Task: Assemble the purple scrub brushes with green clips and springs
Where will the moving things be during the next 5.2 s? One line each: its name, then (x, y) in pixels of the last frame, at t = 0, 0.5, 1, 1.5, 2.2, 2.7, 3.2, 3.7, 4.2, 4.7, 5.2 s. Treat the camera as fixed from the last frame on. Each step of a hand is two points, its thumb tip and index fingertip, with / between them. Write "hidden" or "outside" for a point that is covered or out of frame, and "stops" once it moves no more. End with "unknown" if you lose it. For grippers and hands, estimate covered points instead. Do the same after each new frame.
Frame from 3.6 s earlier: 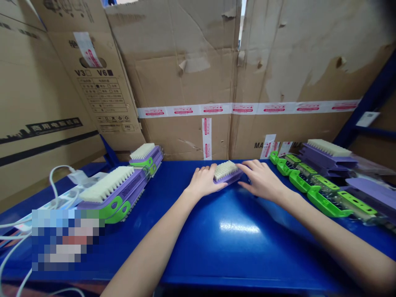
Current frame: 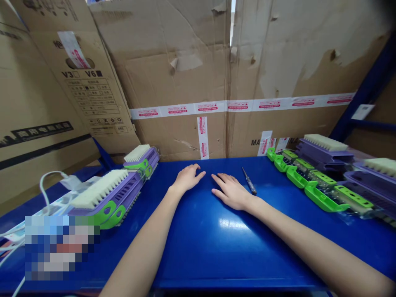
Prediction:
purple scrub brush with white bristles: (140, 155) (140, 155) (140, 155) (146, 151) (145, 151) (157, 150) (215, 171) (211, 176) (212, 177) (210, 171) (207, 173)
clear plastic cap: hidden hidden hidden hidden hidden hidden (230, 169) (230, 175) (226, 179) (230, 175) (229, 173)
small green brush insert with white bristles: hidden hidden hidden hidden hidden hidden hidden (228, 174) (225, 178) (224, 169) (219, 173)
left hand: (204, 172)/(201, 170) (206, 174)/(202, 171) (172, 150)/(164, 143) (155, 153)/(141, 146) (155, 155)/(135, 149) (165, 153)/(149, 144) (215, 181)/(210, 162) (209, 187)/(206, 165) (217, 186)/(212, 168) (216, 179)/(208, 163) (211, 181)/(207, 162)
right hand: (213, 190)/(212, 174) (215, 188)/(215, 169) (225, 178)/(225, 163) (241, 171)/(241, 158) (253, 174)/(249, 157) (251, 175)/(250, 157) (235, 170)/(234, 159) (225, 186)/(224, 160) (223, 187)/(217, 164) (226, 181)/(224, 155) (225, 178)/(233, 157)

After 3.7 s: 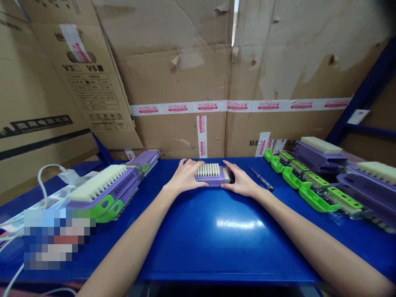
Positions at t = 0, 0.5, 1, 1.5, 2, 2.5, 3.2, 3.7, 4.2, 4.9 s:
purple scrub brush with white bristles: (209, 174) (209, 175) (208, 169) (205, 171) (205, 170) (202, 168) (198, 171) stops
small dark screwdriver: (262, 179) (262, 179) (262, 179) (262, 179) (259, 175) (256, 172) (229, 166) (229, 171) stops
small green brush insert with white bristles: (226, 173) (222, 177) (222, 168) (217, 172) (216, 170) (213, 167) (213, 173) (211, 174) (214, 171) (215, 172)
left hand: (207, 186)/(204, 164) (214, 185)/(210, 167) (214, 178)/(206, 162) (209, 180)/(206, 161) (212, 181)/(203, 158) (212, 175)/(202, 159) (213, 174)/(202, 163) (211, 171)/(201, 162) stops
right hand: (222, 185)/(222, 160) (221, 186)/(215, 163) (224, 180)/(222, 155) (223, 177)/(231, 156) (229, 172)/(235, 158) (257, 178)/(257, 174) (236, 169)/(229, 165) (234, 174)/(226, 170) stops

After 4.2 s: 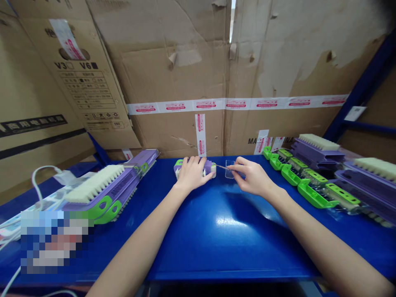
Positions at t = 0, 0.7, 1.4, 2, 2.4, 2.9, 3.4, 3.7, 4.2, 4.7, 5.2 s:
purple scrub brush with white bristles: (197, 169) (197, 169) (190, 168) (190, 169) (190, 169) (192, 170) (190, 170) (190, 171) (187, 170) stops
small dark screwdriver: (228, 169) (229, 170) (226, 173) (226, 172) (225, 173) (226, 173) (225, 172) (225, 173) (223, 173) (227, 168) (236, 163)
left hand: (214, 172)/(206, 160) (213, 169)/(206, 161) (213, 170)/(214, 166) (216, 170)/(214, 165) (215, 171)/(213, 166) (215, 172)/(215, 166) (215, 171)/(213, 165) stops
right hand: (234, 172)/(227, 170) (233, 173)/(227, 170) (229, 175)/(222, 170) (228, 175)/(222, 170) (227, 176)/(220, 171) (228, 176)/(221, 170) (226, 176)/(222, 170) (227, 176)/(221, 171) (225, 177)/(220, 171) (231, 172)/(225, 167) (239, 166)/(235, 163)

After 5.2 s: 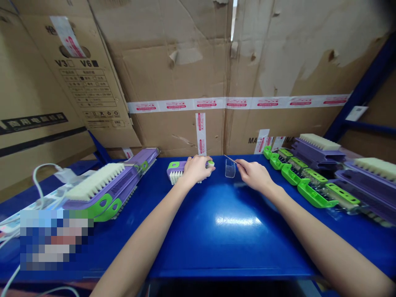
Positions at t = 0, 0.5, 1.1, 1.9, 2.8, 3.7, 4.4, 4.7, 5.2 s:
small dark screwdriver: (236, 163) (241, 162) (244, 168) hidden hidden hidden hidden hidden hidden
small green brush insert with white bristles: (210, 164) (212, 161) (216, 160) (224, 163) (233, 158) (233, 164) (233, 170) (235, 167) (232, 170)
left hand: (214, 168)/(212, 162) (215, 163)/(214, 158) (220, 161)/(217, 156) (225, 157)/(221, 157) (210, 159)/(204, 159) (211, 163)/(204, 162) (211, 163)/(204, 162) (211, 163)/(204, 162) (204, 159)/(197, 159)
right hand: (238, 166)/(235, 162) (243, 164)/(240, 161) (245, 170)/(247, 167) (225, 173)/(225, 155) (235, 164)/(238, 151) (233, 168)/(229, 158) (233, 164)/(233, 161) (231, 165)/(235, 157) (226, 174)/(233, 156)

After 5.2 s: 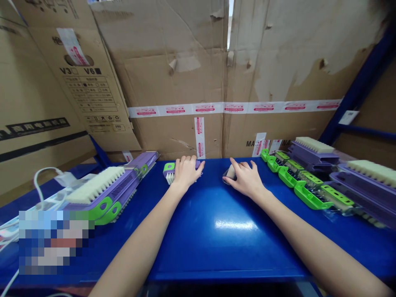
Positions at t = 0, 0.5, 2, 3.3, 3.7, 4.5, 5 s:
purple scrub brush with white bristles: (182, 170) (182, 170) (192, 167) (196, 167) (196, 167) (206, 169) (213, 173)
small dark screwdriver: hidden hidden hidden (229, 158) (228, 171) hidden hidden
clear plastic cap: (228, 177) (228, 177) (243, 167) stops
small green brush insert with white bristles: (231, 172) (230, 176) (243, 167) stops
green U-shaped clip: (170, 167) (170, 167) hidden hidden hidden hidden (205, 176)
left hand: (203, 162)/(196, 162) (203, 162)/(196, 162) (200, 167)/(187, 164) (203, 168)/(190, 164) (204, 168)/(190, 164) (211, 172)/(200, 164) (217, 179)/(208, 169)
right hand: (224, 177)/(231, 158) (225, 174)/(228, 160) (251, 177)/(248, 167) (233, 167)/(230, 160) (231, 179)/(227, 172) (222, 178)/(221, 164) (220, 179)/(222, 160)

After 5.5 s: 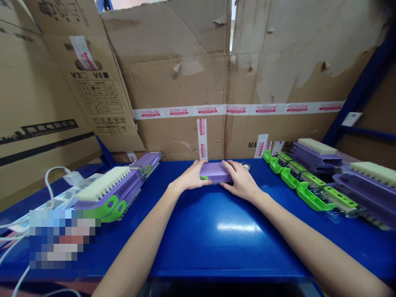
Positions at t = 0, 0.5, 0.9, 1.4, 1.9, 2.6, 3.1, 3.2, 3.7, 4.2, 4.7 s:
purple scrub brush with white bristles: (215, 172) (213, 172) (215, 171) (217, 171) (224, 164) (223, 166) (224, 164) (225, 163) (230, 160) (224, 171) (224, 174)
green U-shaped clip: (204, 177) (204, 181) (204, 176) (204, 171) (203, 166) (198, 172) (204, 173) stops
thin metal spring: hidden hidden hidden hidden hidden hidden hidden hidden (187, 146) (184, 145) (206, 158)
left hand: (212, 183)/(209, 161) (205, 184)/(208, 160) (212, 176)/(216, 160) (211, 177)/(213, 162) (211, 172)/(209, 152) (205, 179)/(204, 165) (213, 177)/(216, 174) (214, 175)/(215, 176) (194, 151)/(191, 151) (190, 143)/(188, 149) (202, 148)/(201, 154)
right hand: (221, 182)/(222, 161) (220, 184)/(218, 162) (225, 178)/(219, 158) (227, 176)/(219, 159) (226, 174)/(228, 153) (234, 172)/(218, 163) (236, 169)/(227, 156) (236, 170)/(227, 156) (231, 170)/(235, 150) (223, 174)/(230, 157) (227, 168)/(230, 151)

